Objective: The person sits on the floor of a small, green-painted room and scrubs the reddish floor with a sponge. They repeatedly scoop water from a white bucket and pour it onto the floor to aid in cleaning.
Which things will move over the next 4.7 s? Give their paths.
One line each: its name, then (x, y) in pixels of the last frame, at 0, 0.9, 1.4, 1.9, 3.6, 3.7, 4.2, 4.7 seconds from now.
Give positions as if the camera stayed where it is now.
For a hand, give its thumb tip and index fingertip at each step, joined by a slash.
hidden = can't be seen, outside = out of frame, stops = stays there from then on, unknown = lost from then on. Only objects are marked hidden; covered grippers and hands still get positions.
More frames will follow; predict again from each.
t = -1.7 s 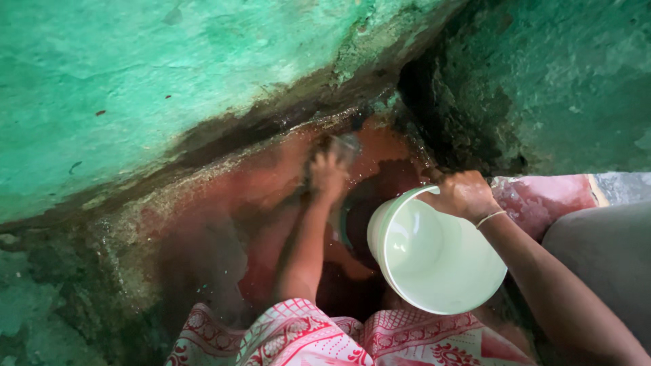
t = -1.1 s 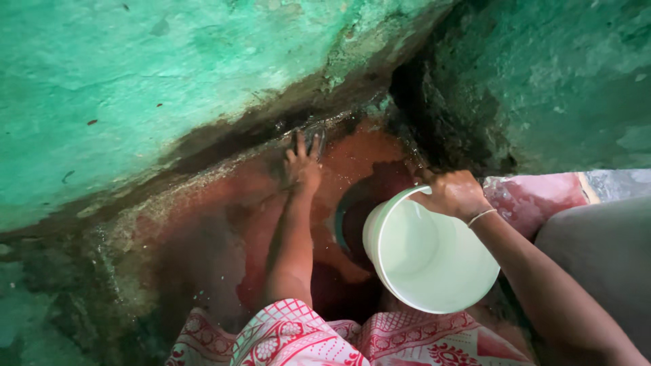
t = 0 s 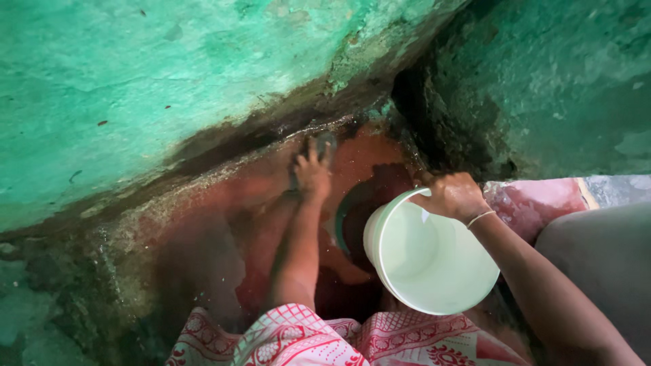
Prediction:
grey scrubbing sponge: (321, 147) (318, 172) (350, 206) (320, 181) (281, 155) (236, 180) (319, 151) (232, 201)
white plastic bucket: (432, 250) (434, 250) (440, 244) (440, 244) (440, 238) (439, 241) (439, 245) (439, 247)
left hand: (329, 175)/(331, 146) (318, 193)/(325, 167) (346, 224)/(350, 217) (326, 208)/(323, 175) (279, 186)/(273, 157) (253, 189)/(238, 175) (322, 178)/(317, 157) (256, 203)/(238, 211)
right hand: (411, 198)/(422, 184) (414, 198)/(420, 172) (417, 212)/(415, 222) (370, 238)/(345, 215) (414, 196)/(442, 171) (414, 196)/(441, 175) (411, 200)/(441, 185) (412, 201)/(434, 190)

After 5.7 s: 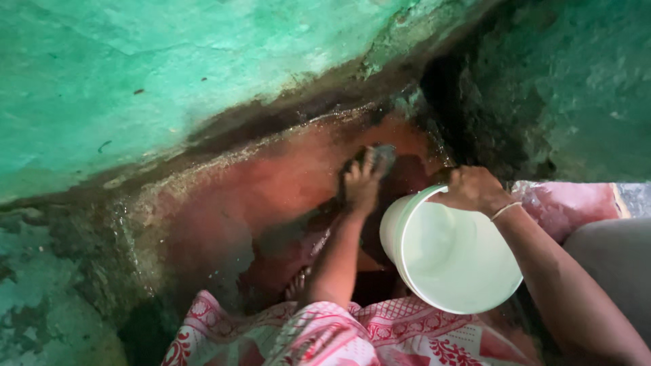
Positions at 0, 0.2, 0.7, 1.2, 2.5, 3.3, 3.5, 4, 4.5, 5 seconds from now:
grey scrubbing sponge: (377, 160) (338, 154) (359, 161) (344, 191) (348, 148) (367, 160) (390, 209) (426, 195) (377, 143) (388, 122)
white plastic bucket: (454, 249) (453, 249) (452, 249) (449, 249) (494, 284) (492, 276) stops
left hand: (366, 181)/(377, 155) (332, 168)/(334, 165) (345, 185)/(355, 160) (328, 212)/(352, 196) (348, 174)/(356, 146) (357, 187)/(376, 165) (361, 223)/(398, 213) (401, 209)/(438, 203) (376, 173)/(387, 147) (386, 161)/(402, 127)
right hand: (430, 199)/(455, 188) (430, 198)/(455, 187) (428, 197)/(454, 189) (424, 199)/(450, 191) (502, 236)/(517, 221) (467, 241)/(456, 249) (488, 238)/(477, 244) (493, 220)/(491, 192) (477, 224)/(504, 217) (475, 223)/(504, 217)

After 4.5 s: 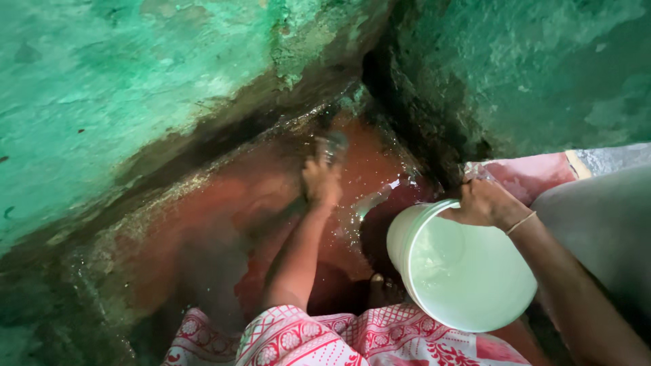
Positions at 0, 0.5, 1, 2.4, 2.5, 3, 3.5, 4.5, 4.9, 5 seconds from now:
grey scrubbing sponge: (331, 146) (339, 121) (349, 125) (342, 157) (358, 197) (325, 160) (245, 160) (370, 157) (281, 153) (336, 146)
white plastic bucket: (464, 265) (464, 264) (464, 264) (454, 258) stops
left hand: (337, 177)/(342, 149) (346, 162)/(354, 124) (359, 157)/(369, 134) (337, 188)/(352, 161) (341, 217)/(367, 200) (331, 188)/(329, 159) (279, 182)/(263, 152) (363, 177)/(372, 146) (307, 165)/(283, 146) (340, 173)/(337, 144)
right hand: (444, 213)/(472, 199) (441, 213)/(471, 200) (440, 213)/(471, 204) (434, 208)/(466, 197) (433, 207)/(466, 197) (432, 206)/(469, 207) (435, 207)/(470, 204) (437, 207)/(467, 201) (433, 204)/(466, 201) (431, 205)/(457, 197)

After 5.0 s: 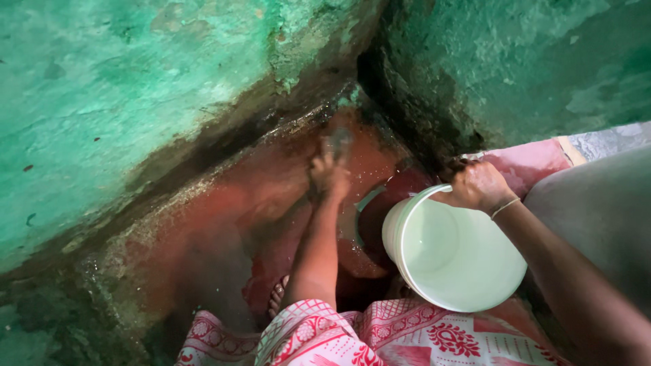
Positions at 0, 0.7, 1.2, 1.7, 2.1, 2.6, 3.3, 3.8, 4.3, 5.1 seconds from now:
grey scrubbing sponge: (337, 143) (338, 122) (287, 147) (273, 146) (357, 198) (336, 154) (363, 194) (356, 160) (344, 150) (380, 165)
left hand: (341, 169)/(337, 142) (345, 152)/(341, 125) (315, 158)/(307, 145) (314, 169)/(299, 153) (338, 223)/(370, 205) (333, 186)/(345, 158) (340, 212)/(371, 196) (346, 186)/(364, 163) (339, 180)/(357, 155) (360, 182)/(383, 173)

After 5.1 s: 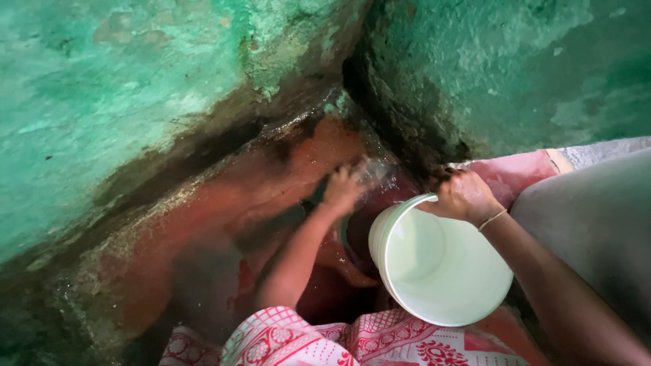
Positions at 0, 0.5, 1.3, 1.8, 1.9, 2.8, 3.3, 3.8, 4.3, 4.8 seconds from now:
grey scrubbing sponge: (368, 172) (370, 190) (279, 182) (336, 198) (286, 186) (283, 192) (245, 192) (338, 217) (325, 214) (291, 168)
left hand: (348, 190)/(371, 180) (344, 208)/(369, 191) (281, 211)/(286, 181) (320, 219)/(339, 194) (287, 214)/(292, 184) (296, 209)/(283, 187) (268, 218)/(261, 189) (315, 234)/(341, 212) (312, 240)/(329, 223) (298, 199)/(304, 172)
right hand: (419, 206)/(448, 198) (419, 205)/(451, 202) (417, 204)/(449, 200) (417, 205)/(451, 197) (418, 205)/(452, 197) (419, 241)/(425, 242) (429, 213)/(418, 223) (379, 242)/(361, 232) (413, 218)/(439, 199) (417, 216)/(435, 194)

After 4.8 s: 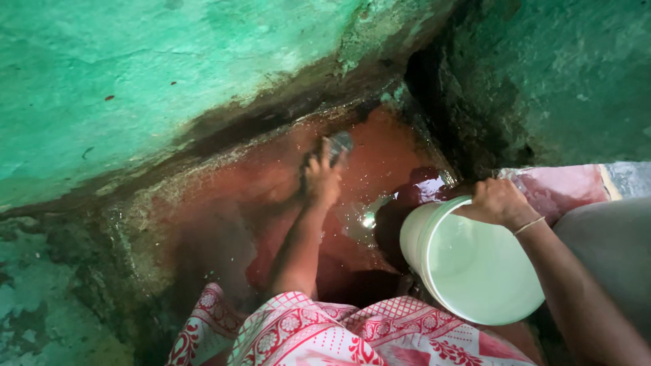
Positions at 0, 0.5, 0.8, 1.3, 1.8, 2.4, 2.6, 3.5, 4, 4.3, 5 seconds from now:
grey scrubbing sponge: (337, 147) (352, 152) (381, 187) (347, 130) (348, 125) (371, 127) (409, 187) (378, 108) (376, 107) (423, 177) (366, 207)
left hand: (337, 179)/(349, 154) (345, 181)/(364, 156) (354, 207)/(386, 190) (345, 164)/(356, 140) (348, 162)/(362, 135) (361, 163)/(382, 135) (380, 192)/(415, 187) (372, 147)/(388, 116) (374, 146)/(392, 114) (393, 191)/(426, 169) (343, 216)/(379, 211)

